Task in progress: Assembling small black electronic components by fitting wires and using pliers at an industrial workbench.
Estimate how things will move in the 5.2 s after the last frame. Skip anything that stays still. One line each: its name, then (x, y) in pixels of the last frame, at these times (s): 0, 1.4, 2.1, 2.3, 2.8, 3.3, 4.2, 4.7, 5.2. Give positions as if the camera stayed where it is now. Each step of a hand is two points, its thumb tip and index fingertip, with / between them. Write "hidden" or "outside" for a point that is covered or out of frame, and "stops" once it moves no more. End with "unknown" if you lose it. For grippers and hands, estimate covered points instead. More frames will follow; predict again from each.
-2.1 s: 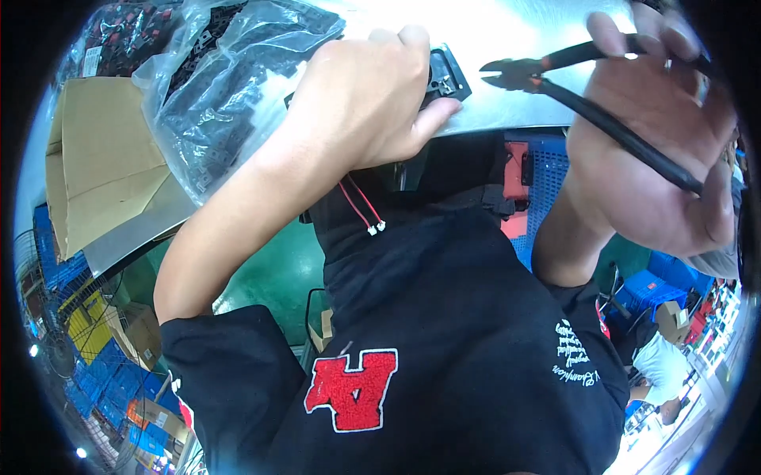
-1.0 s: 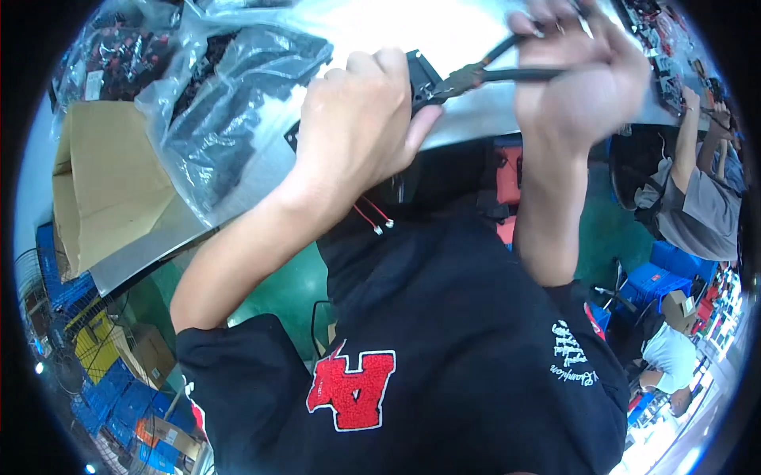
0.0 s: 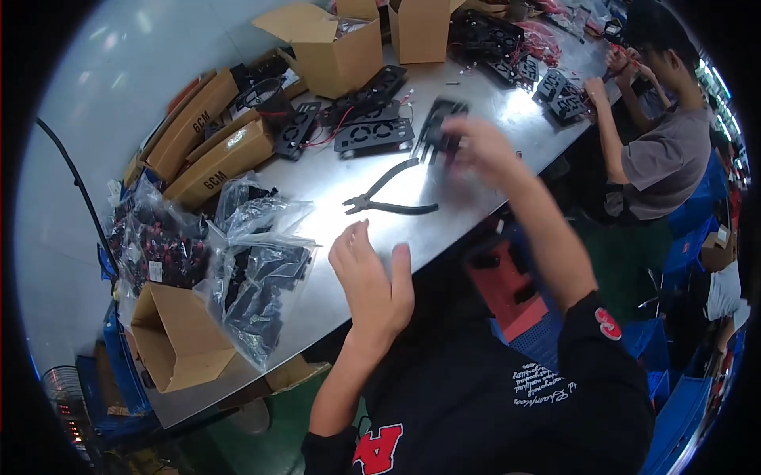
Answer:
black fan plate with red wires: (375, 134) (263, 291) (297, 368) (303, 360) (301, 359) (330, 318) (344, 302) (362, 271) (363, 269)
small black socket with metal pins: hidden hidden hidden (280, 182) (303, 230) (349, 311) (346, 296) (368, 269) (372, 267)
left hand: (402, 248)/(365, 222) (287, 297)/(272, 280) (315, 374)/(302, 344) (315, 369)/(313, 334) (269, 351)/(303, 324) (357, 322)/(316, 300) (343, 303)/(353, 301) (379, 279)/(342, 281) (379, 278)/(345, 278)
right hand: (455, 125)/(444, 126) (320, 316)/(312, 302) (240, 216)/(235, 214) (289, 173)/(286, 169) (284, 204)/(277, 186) (360, 316)/(344, 299) (364, 302)/(356, 288) (391, 274)/(386, 232) (391, 275)/(378, 234)

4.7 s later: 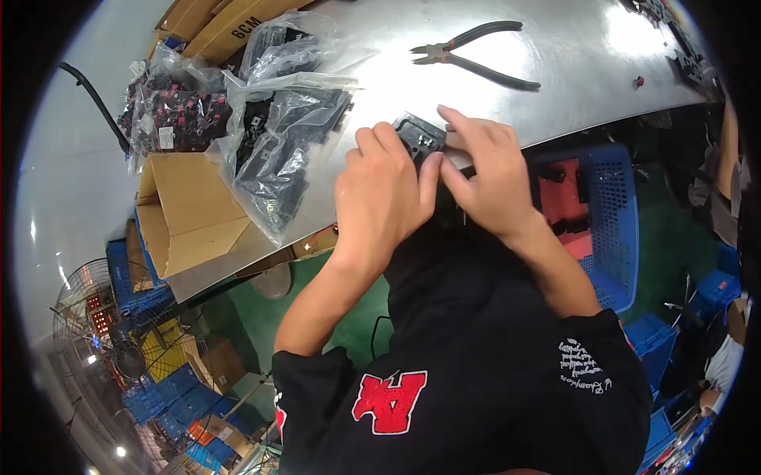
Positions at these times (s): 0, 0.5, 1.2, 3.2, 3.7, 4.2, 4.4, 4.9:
black fan plate with red wires: (416, 142) (419, 140) (362, 184) (423, 137) (424, 135) (434, 139) (435, 138) (426, 137)
left hand: (436, 157)/(388, 151) (436, 156)/(392, 148) (446, 150)/(417, 144) (438, 154)/(399, 133) (437, 156)/(395, 131) (440, 162)/(401, 135) (439, 164)/(404, 133) (439, 156)/(398, 135)
right hand: (453, 154)/(459, 98) (453, 156)/(447, 100) (270, 118)/(274, 115) (448, 144)/(439, 129) (461, 149)/(441, 132) (499, 158)/(450, 142) (490, 165)/(446, 143) (511, 70)/(538, 64)

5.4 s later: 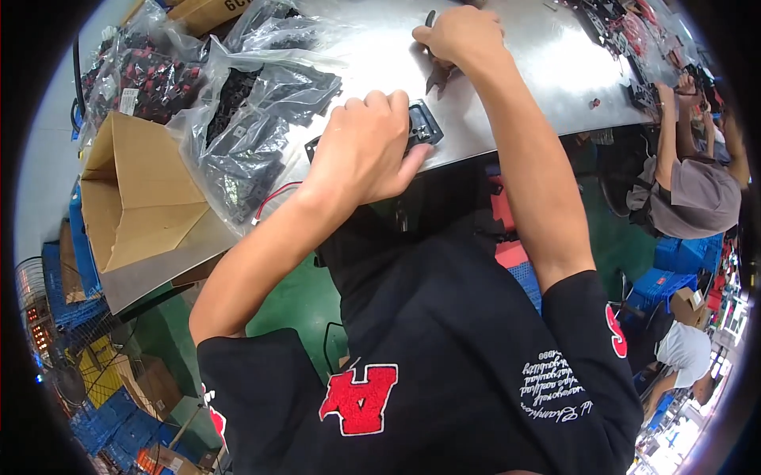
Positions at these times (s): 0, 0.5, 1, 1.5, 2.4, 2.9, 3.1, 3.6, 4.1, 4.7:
black-handled cutting pliers: (440, 59) (474, 31) (499, 98) (466, 110) (471, 87) (455, 85) (448, 91) (446, 102) (443, 104) (464, 103)
black fan plate with red wires: (413, 126) (415, 128) (420, 127) (422, 129) (423, 129) (424, 129) (423, 130) (424, 130) stops
left hand: (424, 144)/(388, 118) (428, 142)/(386, 120) (433, 144)/(391, 122) (432, 144)/(390, 116) (432, 150)/(399, 120) (438, 144)/(398, 114) (435, 143)/(394, 114) (435, 143)/(394, 114) (434, 148)/(400, 117) (436, 143)/(450, 121)
right hand: (429, 27)/(464, 22) (473, 24)/(477, 19) (607, 55)/(574, 26) (595, 52)/(525, 17) outside outside outside (546, 5)/outside (481, 36)/(413, 17) (468, 76)/(461, 50)

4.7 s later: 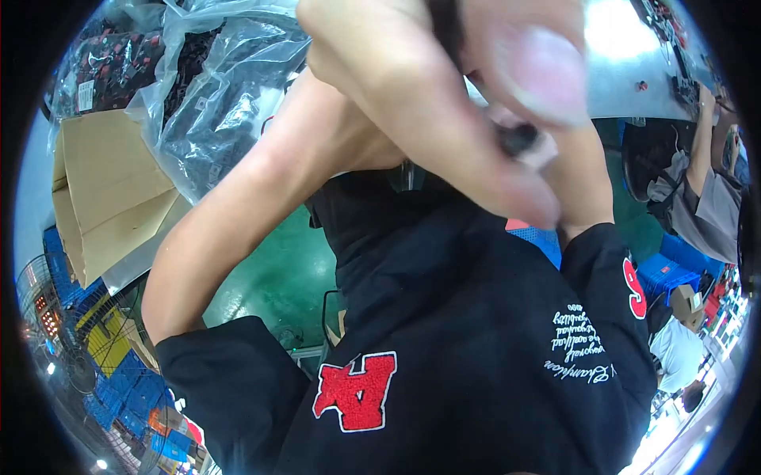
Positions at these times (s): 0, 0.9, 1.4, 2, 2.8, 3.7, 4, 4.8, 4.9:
black-handled cutting pliers: (476, 77) (488, 92) (470, 75) (475, 142) (479, 119) (547, 36) (461, 1) stops
black fan plate with red wires: (429, 95) (432, 95) (431, 95) (437, 91) (428, 91) (412, 82) (424, 100) hidden hidden
left hand: (436, 112)/(457, 84) (441, 115)/(396, 73) (445, 114)/(395, 71) (446, 115)/(394, 71) (443, 113)/(386, 79) (434, 104)/(379, 81) (448, 73)/(404, 76) (357, 148)/(343, 156) (345, 148)/(332, 155)

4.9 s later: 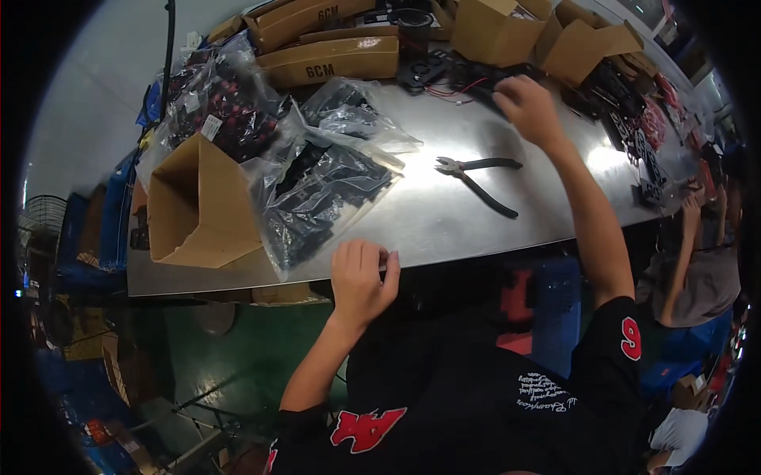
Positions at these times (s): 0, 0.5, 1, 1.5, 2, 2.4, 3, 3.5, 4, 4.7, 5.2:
black fan plate with red wires: (493, 81) (498, 70) (319, 233) (292, 304) (324, 288) (341, 274) (415, 242) (420, 246) (427, 253) (430, 241) (446, 228)
small black socket with metal pins: hidden hidden hidden hidden hidden (426, 90) (479, 193) (453, 262) (432, 259) (437, 242) (441, 233)
left hand: (394, 253)/(386, 255) (396, 263)/(389, 257) (323, 213)/(359, 201) (296, 291)/(298, 268) (334, 277)/(327, 249) (357, 242)/(304, 231) (429, 274)/(430, 207) (451, 276)/(414, 204) (437, 276)/(426, 232) (429, 253)/(413, 227) (442, 249)/(422, 222)
right hand: (506, 94)/(512, 80) (496, 69)/(517, 61) (380, 254)/(355, 239) (370, 85)/(372, 85) (391, 101)/(389, 96) (424, 74)/(423, 77) (486, 204)/(478, 185) (464, 271)/(465, 249) (446, 268)/(448, 250) (448, 256)/(460, 220) (457, 253)/(476, 205)

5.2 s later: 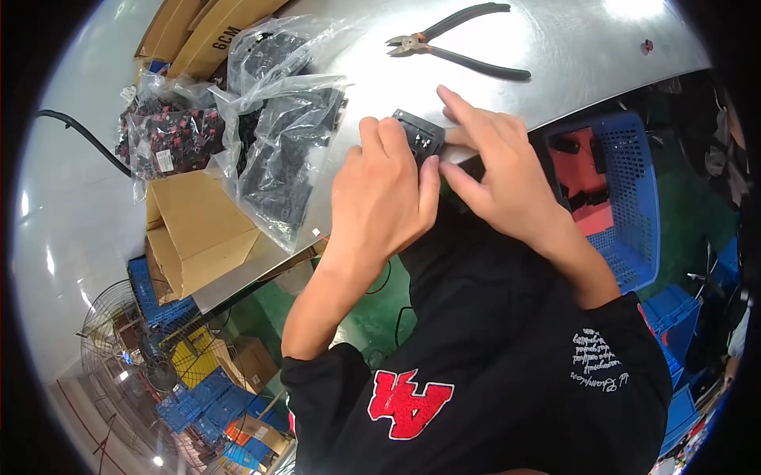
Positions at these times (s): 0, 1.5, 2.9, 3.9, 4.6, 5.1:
black-handled cutting pliers: (442, 43) (442, 43) (442, 43) (442, 43) (456, 62) (470, 82)
left hand: (436, 159)/(396, 137) (439, 155)/(393, 129) (436, 157)/(393, 129) (446, 149)/(385, 138) stops
right hand: (458, 159)/(449, 91) (448, 120)/(433, 98) (453, 139)/(428, 127) (499, 49)/(508, 33) outside outside

